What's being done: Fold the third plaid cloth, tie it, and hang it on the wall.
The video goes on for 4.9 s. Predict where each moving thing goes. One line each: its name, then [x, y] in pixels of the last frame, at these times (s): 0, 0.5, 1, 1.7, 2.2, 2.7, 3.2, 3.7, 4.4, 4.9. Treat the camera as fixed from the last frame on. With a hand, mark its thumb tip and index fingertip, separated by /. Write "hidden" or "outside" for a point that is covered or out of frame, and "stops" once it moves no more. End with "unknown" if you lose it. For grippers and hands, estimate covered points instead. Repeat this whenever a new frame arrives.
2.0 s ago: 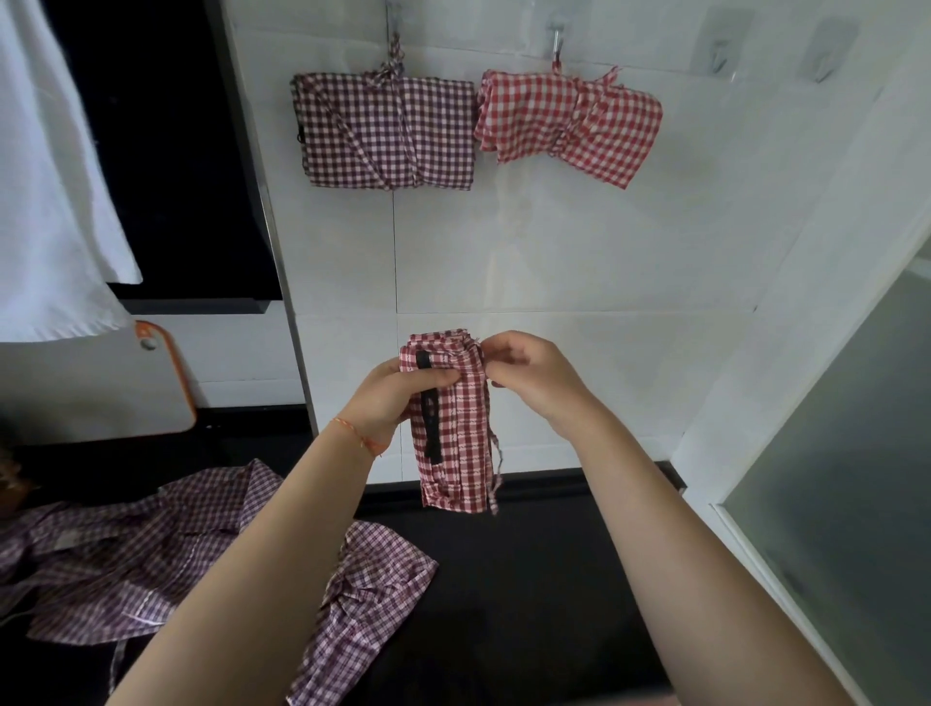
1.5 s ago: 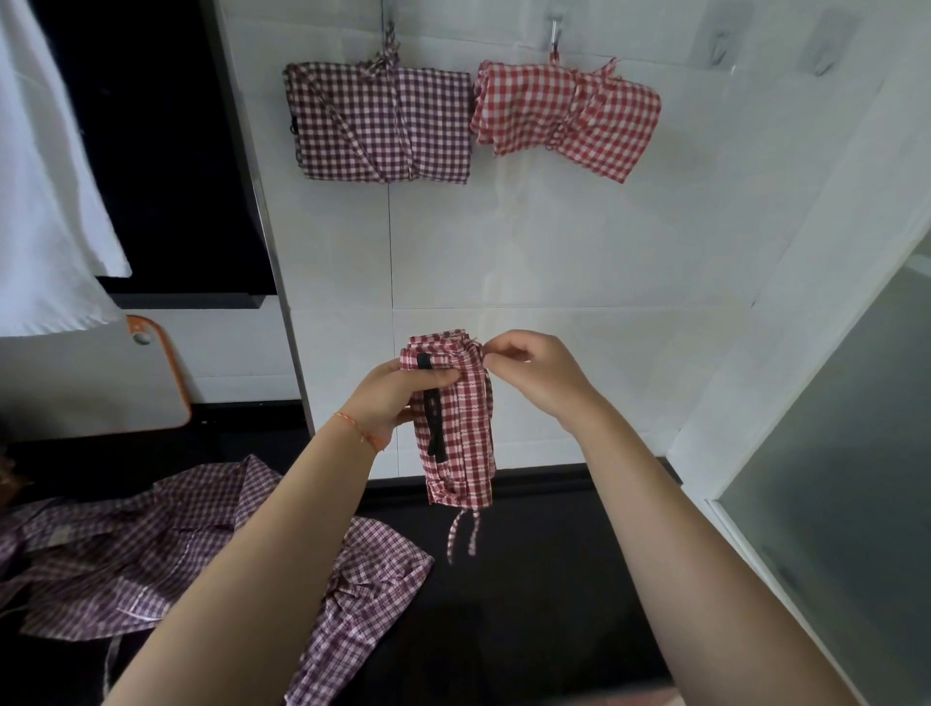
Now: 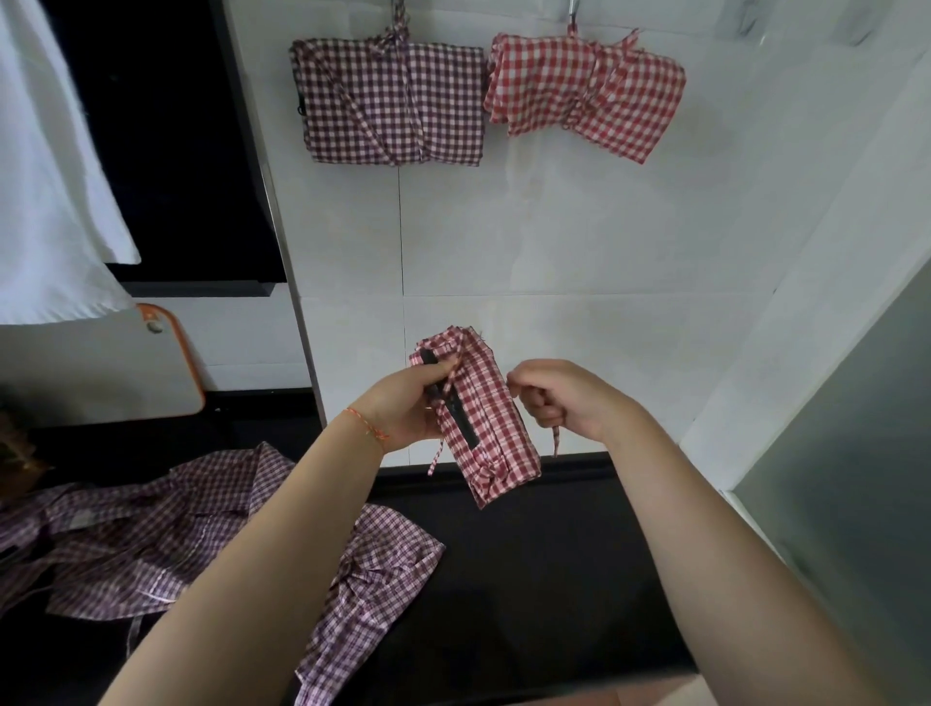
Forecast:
red plaid cloth bundle with black strip: [477, 418] [479, 451] [470, 400] [435, 381] [482, 438] [543, 474] [557, 539] [563, 543] [568, 541] [560, 540]
left hand: [462, 362]/[471, 371] [488, 391]/[495, 392] [443, 346]/[466, 354] [416, 351]/[412, 353] [481, 380]/[488, 393] [526, 428]/[519, 443] [543, 529]/[549, 513] [549, 527]/[553, 524] [564, 515]/[571, 511] [560, 519]/[569, 523]
right hand: [510, 382]/[514, 398] [497, 391]/[474, 359] [529, 352]/[513, 368] [468, 393]/[465, 410] [487, 410]/[479, 410] [551, 431]/[544, 460] [556, 508]/[551, 529] [555, 532]/[559, 542] [575, 512]/[569, 518] [578, 523]/[570, 513]

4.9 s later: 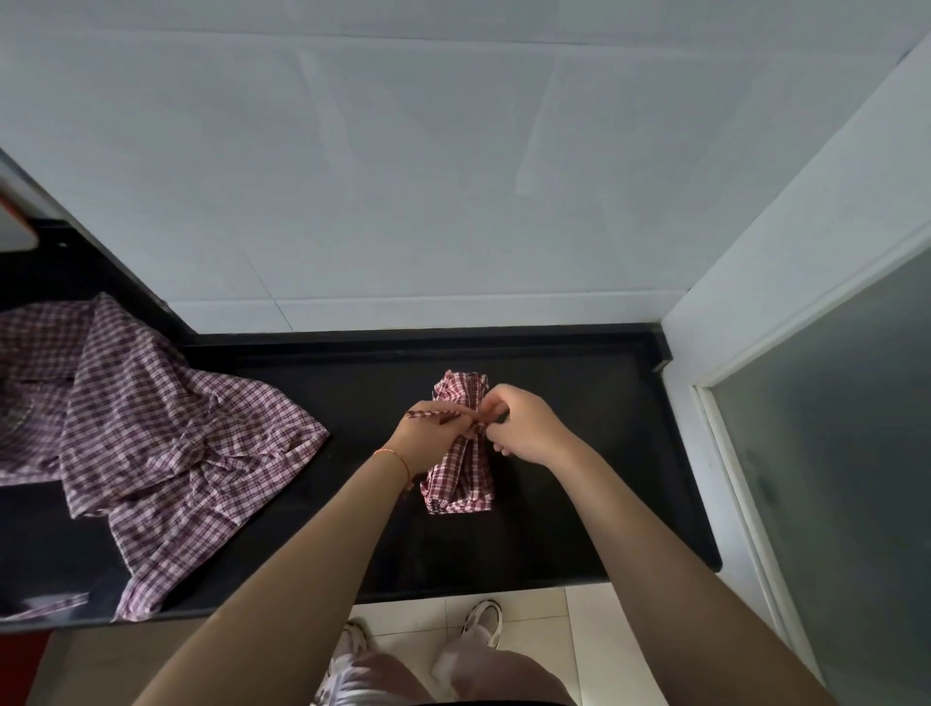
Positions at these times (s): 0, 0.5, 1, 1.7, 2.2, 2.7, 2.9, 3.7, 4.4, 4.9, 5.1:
red plaid cloth bundle with black strip: [460, 443] [455, 442] [436, 442] [432, 435] [430, 435] [426, 431] stops
left hand: [465, 417]/[478, 420] [451, 410]/[456, 409] [443, 417]/[452, 412] [433, 410]/[438, 404] [435, 416]/[432, 413] [415, 406]/[414, 406] [411, 402]/[411, 401] [407, 415]/[404, 417] [405, 421]/[403, 421] [408, 413]/[397, 415] [404, 403]/[403, 424]
right hand: [487, 425]/[479, 411] [463, 422]/[461, 420] [448, 414]/[452, 412] [446, 429]/[441, 424] [446, 431]/[441, 427] [453, 409]/[449, 409] [456, 400]/[450, 402] [456, 399]/[450, 403] [470, 388]/[465, 391] [457, 381]/[451, 384] [457, 381]/[453, 383]

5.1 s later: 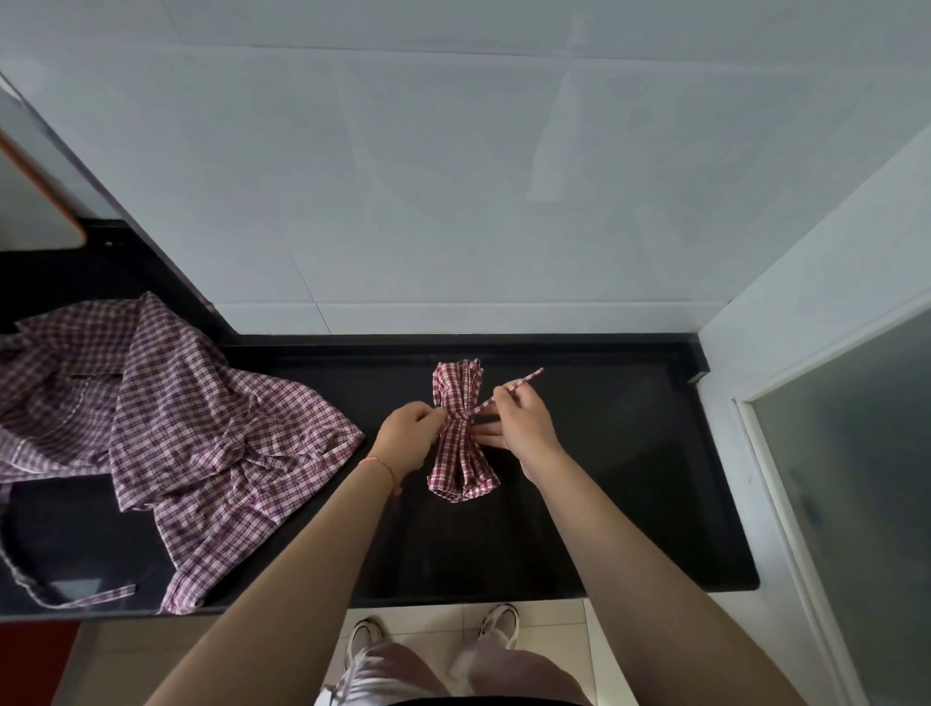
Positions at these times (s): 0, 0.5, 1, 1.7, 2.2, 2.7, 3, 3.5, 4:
red plaid cloth bundle with black strip: [460, 432] [454, 438] [451, 447] [456, 450] [453, 452] [447, 454] [448, 451] stops
left hand: [442, 409]/[441, 430] [456, 409]/[464, 408] [466, 413]/[467, 423] [465, 419]/[475, 432] [461, 424]/[458, 422] [464, 420]/[444, 420] [459, 431]/[463, 425] [448, 426]/[449, 440] [455, 439]/[456, 430]
right hand: [495, 389]/[490, 390] [471, 403]/[470, 407] [461, 394]/[452, 390] [477, 420]/[462, 413] [477, 429]/[473, 429] [464, 423]/[464, 430] [466, 415]/[460, 422] [464, 424]/[458, 430] [460, 430]/[454, 433]

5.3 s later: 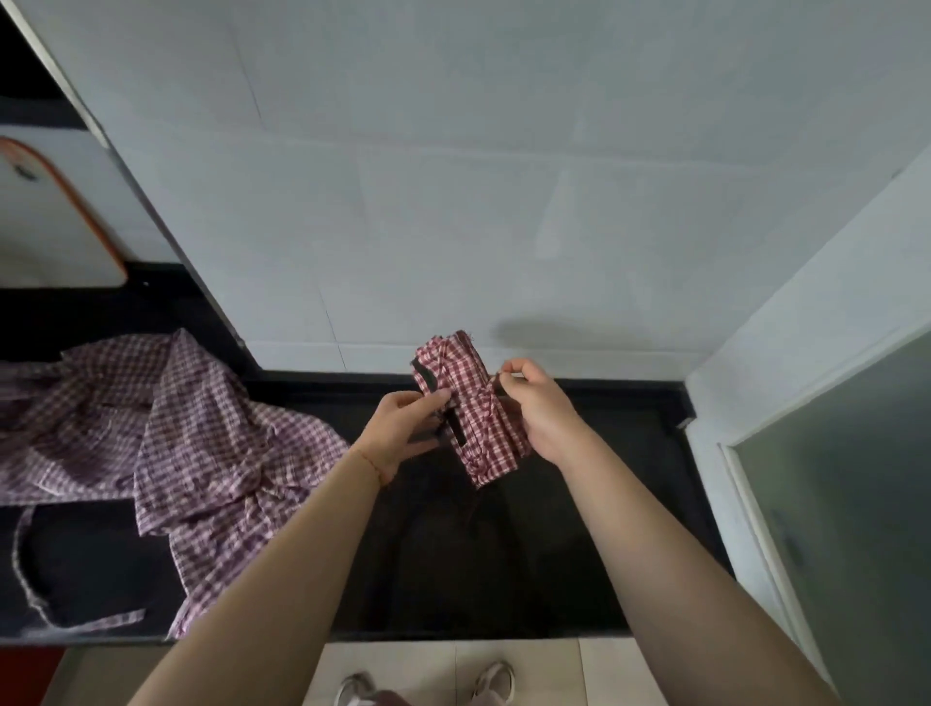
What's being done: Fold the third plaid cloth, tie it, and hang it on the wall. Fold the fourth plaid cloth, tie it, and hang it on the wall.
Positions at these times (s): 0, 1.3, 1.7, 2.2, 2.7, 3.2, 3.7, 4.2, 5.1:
red plaid cloth bundle with black strip: [470, 408] outside outside outside outside hidden hidden hidden hidden
purple-pink plaid apron with white-trimmed pocket: [177, 444] [177, 444] [177, 444] [177, 444] [177, 444] [102, 440] [97, 443] [293, 474] [441, 516]
left hand: [451, 392]/[447, 402] outside outside outside [538, 235]/[544, 244] [232, 442]/[239, 426] [213, 476]/[216, 474] [353, 418]/[343, 425] [345, 526]/[374, 475]
right hand: [497, 375]/[491, 377] outside outside outside [634, 224]/[618, 233] [330, 441]/[344, 447] [335, 456]/[344, 459] [533, 411]/[552, 392] [566, 413]/[571, 405]

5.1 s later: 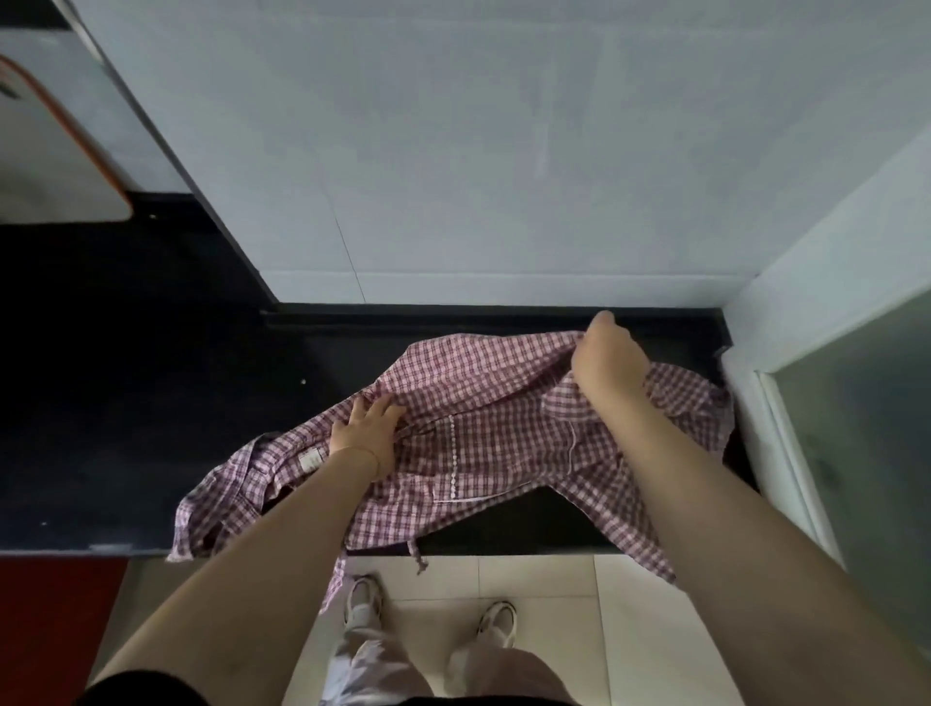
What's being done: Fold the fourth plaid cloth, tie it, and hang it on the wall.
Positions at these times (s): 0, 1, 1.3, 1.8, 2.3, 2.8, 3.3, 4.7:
purple-pink plaid apron with white-trimmed pocket: [473, 440] [456, 443] [479, 432] [484, 440] [497, 467] [534, 524] outside [409, 616]
left hand: [374, 453]/[399, 405] [433, 417]/[425, 401] [437, 436]/[428, 429] [438, 342]/[435, 343] [414, 392]/[418, 384] [404, 310]/[404, 318] [306, 344]/[310, 359] [316, 449]/[315, 460]
right hand: [598, 339]/[603, 331] [567, 413]/[561, 419] [674, 317]/[690, 309] [571, 397]/[570, 386] [601, 410]/[602, 399] [626, 335]/[639, 348] [625, 385]/[648, 364] [604, 488]/[619, 486]

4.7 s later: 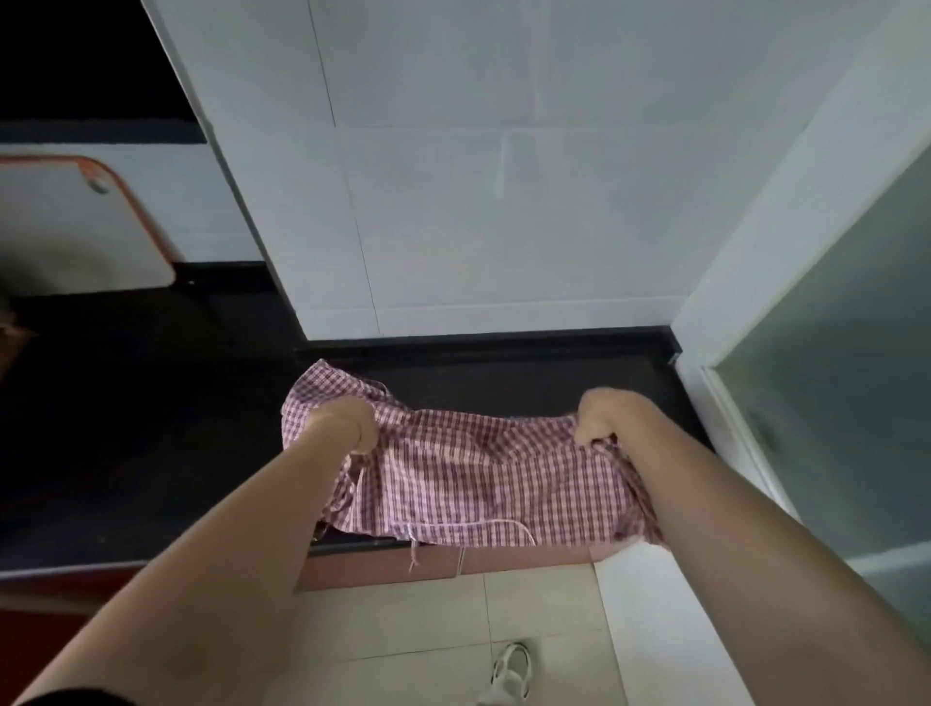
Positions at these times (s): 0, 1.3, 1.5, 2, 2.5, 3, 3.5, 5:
purple-pink plaid apron with white-trimmed pocket: [465, 473] [469, 375] [465, 459] [472, 459] [473, 447] [476, 408] [472, 420] [451, 408]
left hand: [356, 439]/[355, 449] [392, 406]/[398, 390] [431, 436]/[408, 434] [432, 445]/[422, 420] [446, 386]/[441, 396] [398, 314]/[400, 300] [471, 479]/[455, 466] [404, 457]/[412, 462]
right hand: [591, 450]/[603, 450] [584, 390]/[576, 373] [573, 425]/[580, 423] [596, 405]/[599, 384] [562, 415]/[547, 388] [614, 312]/[615, 309] [604, 437]/[640, 431] [627, 430]/[634, 415]

